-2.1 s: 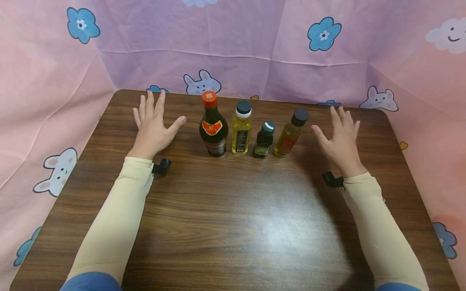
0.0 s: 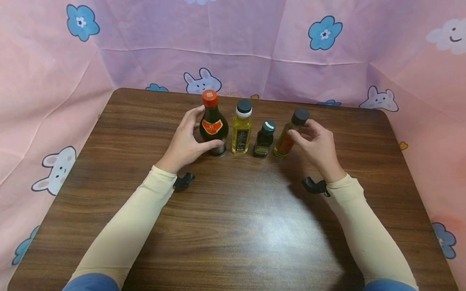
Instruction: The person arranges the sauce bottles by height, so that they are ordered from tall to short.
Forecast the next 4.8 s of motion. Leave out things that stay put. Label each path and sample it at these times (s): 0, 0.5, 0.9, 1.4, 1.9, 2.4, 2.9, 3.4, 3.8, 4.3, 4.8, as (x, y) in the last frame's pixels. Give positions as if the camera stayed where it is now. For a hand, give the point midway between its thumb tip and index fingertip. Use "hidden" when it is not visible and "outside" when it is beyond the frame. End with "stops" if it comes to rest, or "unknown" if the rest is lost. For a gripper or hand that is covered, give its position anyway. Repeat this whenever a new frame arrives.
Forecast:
tall dark bottle with red cap: (213, 127) (213, 127) (213, 127) (213, 126) (213, 126) (205, 120) (202, 112) (199, 99) stops
left hand: (207, 124) (210, 125) (209, 125) (208, 125) (206, 123) (200, 118) (195, 109) (194, 95) stops

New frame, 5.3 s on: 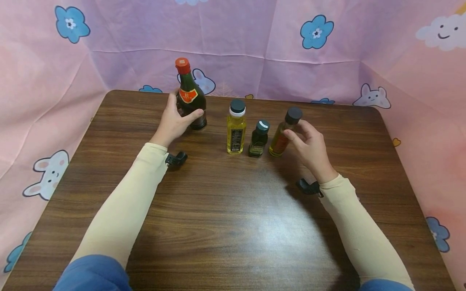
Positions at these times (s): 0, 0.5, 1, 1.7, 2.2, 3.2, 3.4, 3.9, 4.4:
left hand: (184, 98) (177, 101) (199, 118) (219, 124) (225, 123) (227, 124) (226, 125) (223, 123) (220, 119)

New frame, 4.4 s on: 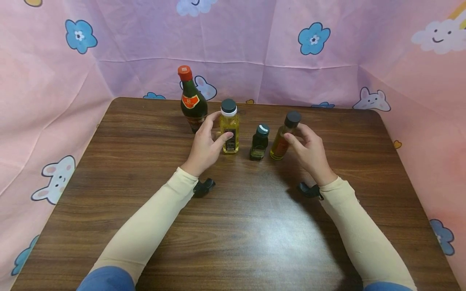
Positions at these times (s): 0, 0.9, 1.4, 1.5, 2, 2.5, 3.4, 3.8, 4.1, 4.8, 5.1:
yellow oil bottle with black label: (229, 129) (227, 124) (226, 119) (226, 118) (228, 111) stops
left hand: (221, 123) (218, 117) (218, 112) (218, 110) (219, 105) stops

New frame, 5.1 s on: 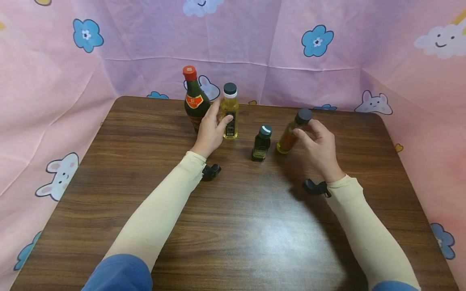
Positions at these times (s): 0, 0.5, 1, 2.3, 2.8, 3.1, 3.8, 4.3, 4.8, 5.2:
oil bottle with red label and black cap: (293, 133) (287, 120) (275, 115) (261, 115) stops
right hand: (288, 125) (281, 112) (267, 110) (254, 110) (254, 109) (268, 106) (262, 131) (255, 135) stops

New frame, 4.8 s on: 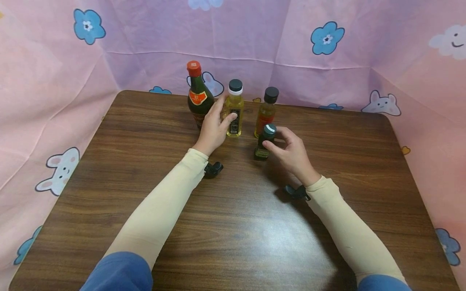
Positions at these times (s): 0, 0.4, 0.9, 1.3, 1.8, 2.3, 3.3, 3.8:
small dark green bottle: (265, 142) (264, 142) (263, 142) (264, 143) (265, 144) (282, 137) (291, 124) (290, 123)
right hand: (258, 137) (257, 136) (257, 136) (257, 137) (258, 136) (277, 128) (286, 114) (285, 114)

